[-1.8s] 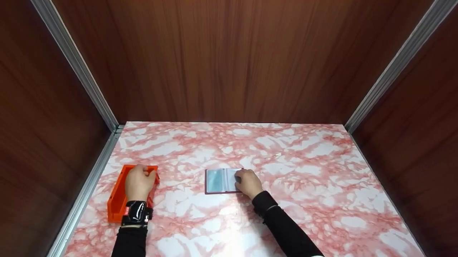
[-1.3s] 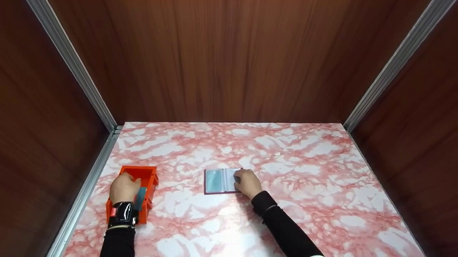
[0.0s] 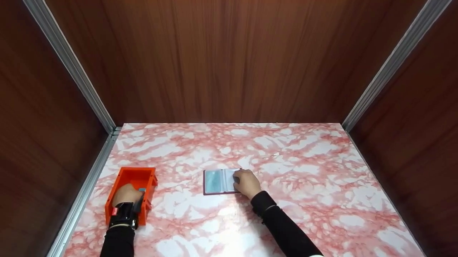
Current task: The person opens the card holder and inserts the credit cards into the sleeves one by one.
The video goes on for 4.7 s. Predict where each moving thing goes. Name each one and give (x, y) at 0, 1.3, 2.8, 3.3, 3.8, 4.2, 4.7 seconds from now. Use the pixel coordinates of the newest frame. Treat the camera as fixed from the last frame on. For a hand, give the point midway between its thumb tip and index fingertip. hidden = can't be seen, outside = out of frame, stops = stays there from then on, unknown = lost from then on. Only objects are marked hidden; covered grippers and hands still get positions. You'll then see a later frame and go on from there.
teal VIP credit card: (141, 194) (141, 190) (133, 173) (148, 164) (172, 165) (191, 169) (211, 173)
left hand: (143, 194) (142, 192) (131, 170) (145, 161) (169, 162) (189, 165) (209, 169)
right hand: (239, 178) (239, 178) (239, 179) (239, 179) (236, 173) (234, 168) (228, 167)

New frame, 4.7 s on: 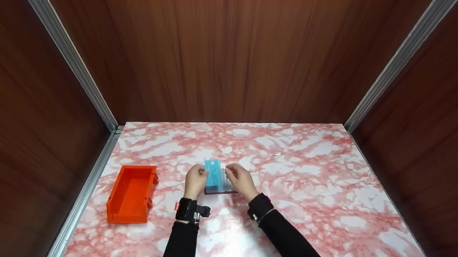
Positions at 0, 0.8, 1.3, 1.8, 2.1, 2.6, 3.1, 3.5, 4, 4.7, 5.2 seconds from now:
teal VIP credit card: (213, 173) (220, 174) (226, 172) (230, 174) (230, 176) (229, 177) (228, 177) (226, 179) (223, 180) (217, 180) (215, 180)
left hand: (210, 169) (218, 169) (213, 170) (209, 174) (209, 177) stops
right hand: (229, 166) (229, 169) (235, 167) (239, 169) (239, 170) (238, 171) (237, 172) (235, 174) (232, 175) (227, 179) (226, 179)

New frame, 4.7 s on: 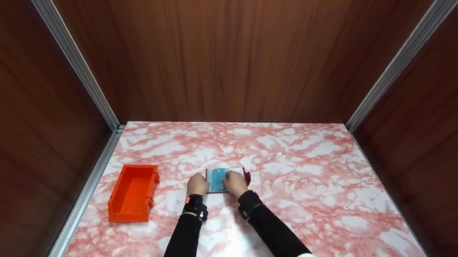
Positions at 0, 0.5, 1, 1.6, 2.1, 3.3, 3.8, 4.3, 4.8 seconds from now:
left hand: (210, 180) (210, 180) (210, 180) (210, 180) (210, 180) (210, 181) (210, 180) (213, 176) (221, 172)
right hand: (228, 178) (227, 179) (229, 173) (239, 164) (247, 167) (257, 174) stops

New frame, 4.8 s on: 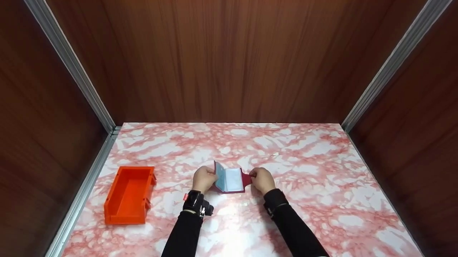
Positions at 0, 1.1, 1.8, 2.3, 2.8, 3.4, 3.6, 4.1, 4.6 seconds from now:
left hand: (218, 173) (240, 176) (239, 180) (234, 181) stops
right hand: (255, 174) (255, 174) (255, 174) (255, 173) (250, 173) (246, 174) (245, 174) (244, 177) (242, 178)

